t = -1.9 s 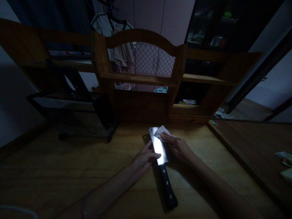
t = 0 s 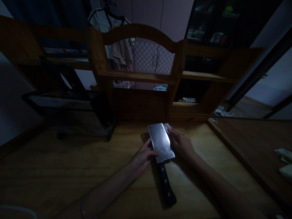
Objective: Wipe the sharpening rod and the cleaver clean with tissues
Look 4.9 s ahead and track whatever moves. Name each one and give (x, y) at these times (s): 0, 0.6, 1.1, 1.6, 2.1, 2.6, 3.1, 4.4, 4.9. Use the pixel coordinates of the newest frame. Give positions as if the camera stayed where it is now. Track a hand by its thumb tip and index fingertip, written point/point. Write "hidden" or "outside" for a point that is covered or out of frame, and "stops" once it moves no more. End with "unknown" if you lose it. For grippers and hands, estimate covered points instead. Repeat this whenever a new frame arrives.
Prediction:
white tissue: (167, 128) (159, 131) (155, 134) (171, 131) (153, 138) (168, 130) (160, 136) (163, 131) (157, 142)
left hand: (161, 154)/(159, 136) (161, 155)/(160, 137) (161, 154)/(159, 138) (161, 156)/(158, 136) (160, 157)/(162, 141) (160, 157)/(158, 136) (159, 157)/(159, 138) (158, 157)/(158, 136) (154, 151)/(156, 140)
right hand: (173, 136)/(167, 129) (165, 144)/(155, 135) (166, 146)/(156, 137) (172, 138)/(167, 132) (162, 152)/(150, 145) (173, 139)/(166, 133) (161, 153)/(150, 145) (169, 139)/(162, 132) (162, 152)/(152, 148)

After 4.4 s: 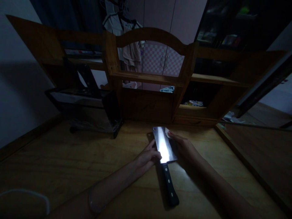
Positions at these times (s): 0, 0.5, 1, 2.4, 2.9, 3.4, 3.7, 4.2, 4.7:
steel cleaver with black handle: (165, 158) (163, 160) (164, 163) (165, 159) (165, 159) (164, 159) (163, 160) (164, 162) (167, 158)
white tissue: (168, 133) (162, 143) (162, 145) (165, 143) (169, 150) (165, 143) (161, 147) (167, 154) (186, 129)
left hand: (162, 158)/(163, 137) (159, 152)/(161, 141) (158, 144)/(160, 140) stops
right hand: (174, 141)/(168, 133) (167, 154)/(157, 149) (164, 160)/(156, 152) (168, 154)/(160, 142) (176, 163)/(166, 149) (166, 153)/(159, 141) (164, 157)/(155, 150) (177, 162)/(168, 161) (188, 130)/(184, 128)

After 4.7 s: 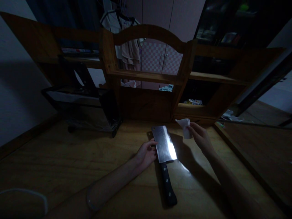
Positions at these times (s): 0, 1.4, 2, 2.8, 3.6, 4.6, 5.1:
steel cleaver with black handle: (165, 156) (163, 158) (168, 162) stops
white tissue: (185, 127) (160, 139) (167, 132) (166, 134) (166, 134) (163, 138) (167, 132)
left hand: (158, 144)/(159, 140) (162, 150)/(163, 139) (167, 164)/(167, 141) (166, 164)/(168, 142) (167, 165)/(169, 143) (166, 163)/(167, 141) (166, 165)/(169, 143)
right hand: (187, 128)/(183, 126) (164, 150)/(155, 141) (170, 141)/(162, 131) (172, 141)/(164, 131) (173, 144)/(162, 132) (167, 151)/(158, 139) (173, 141)/(165, 130)

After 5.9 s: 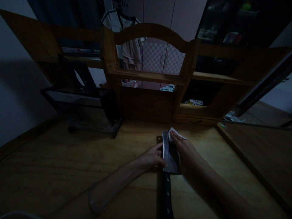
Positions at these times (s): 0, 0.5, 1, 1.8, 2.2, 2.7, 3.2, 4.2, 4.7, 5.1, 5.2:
steel cleaver with black handle: (170, 167) (170, 167) (170, 167) (169, 166) (168, 163) (169, 165) (167, 165) (166, 162) (167, 159) (168, 158) (169, 157)
white tissue: (172, 134) (172, 133) (166, 134) (170, 134) (173, 133) (166, 134) (164, 145) (161, 140) (161, 139) (171, 133) (173, 132)
left hand: (168, 168)/(171, 144) (168, 168)/(170, 144) (168, 168)/(171, 146) (167, 167)/(170, 143) (167, 164)/(169, 143) (168, 165)/(169, 142) (166, 164)/(170, 146) (164, 159)/(166, 140) (165, 158)/(165, 137) stops
right hand: (175, 147)/(168, 133) (174, 148)/(166, 133) (170, 141)/(162, 133) (176, 141)/(166, 131) (179, 140)/(170, 130) (173, 145)/(161, 134) (170, 156)/(157, 148) (166, 150)/(156, 140) (166, 150)/(157, 140) (177, 139)/(169, 132) (177, 138)/(171, 131)

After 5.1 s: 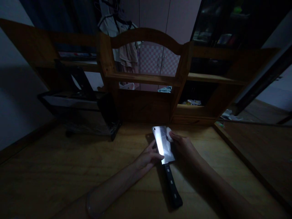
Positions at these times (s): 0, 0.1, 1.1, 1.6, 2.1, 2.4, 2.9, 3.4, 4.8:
white tissue: (169, 134) (171, 133) (167, 132) (166, 136) (159, 141) (168, 135) (161, 139) (168, 133) (169, 128)
right hand: (175, 139)/(168, 133) (175, 139)/(169, 131) (178, 141)/(168, 131) (176, 143)/(165, 137) (169, 151)/(157, 146) (175, 143)/(166, 136) (168, 150)/(158, 143) (174, 142)/(165, 134) (178, 139)/(171, 128)

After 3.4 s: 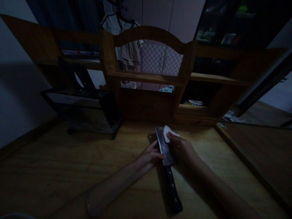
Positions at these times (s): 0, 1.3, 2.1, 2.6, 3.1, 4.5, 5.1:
steel cleaver with black handle: (167, 161) (168, 161) (170, 166) (169, 167) (169, 166) (165, 163) (166, 161)
white tissue: (169, 133) (171, 128) (173, 133) (165, 135) (175, 133) (160, 141) (166, 141)
left hand: (167, 158)/(165, 139) (166, 160)/(167, 140) (167, 165)/(171, 145) (167, 165)/(170, 146) (166, 164)/(169, 144) (163, 158)/(165, 143) (164, 160)/(166, 140)
right hand: (175, 142)/(166, 134) (179, 139)/(172, 128) (179, 139)/(172, 132) (171, 144)/(163, 134) (179, 141)/(174, 132) (167, 151)/(158, 140) (173, 148)/(165, 142)

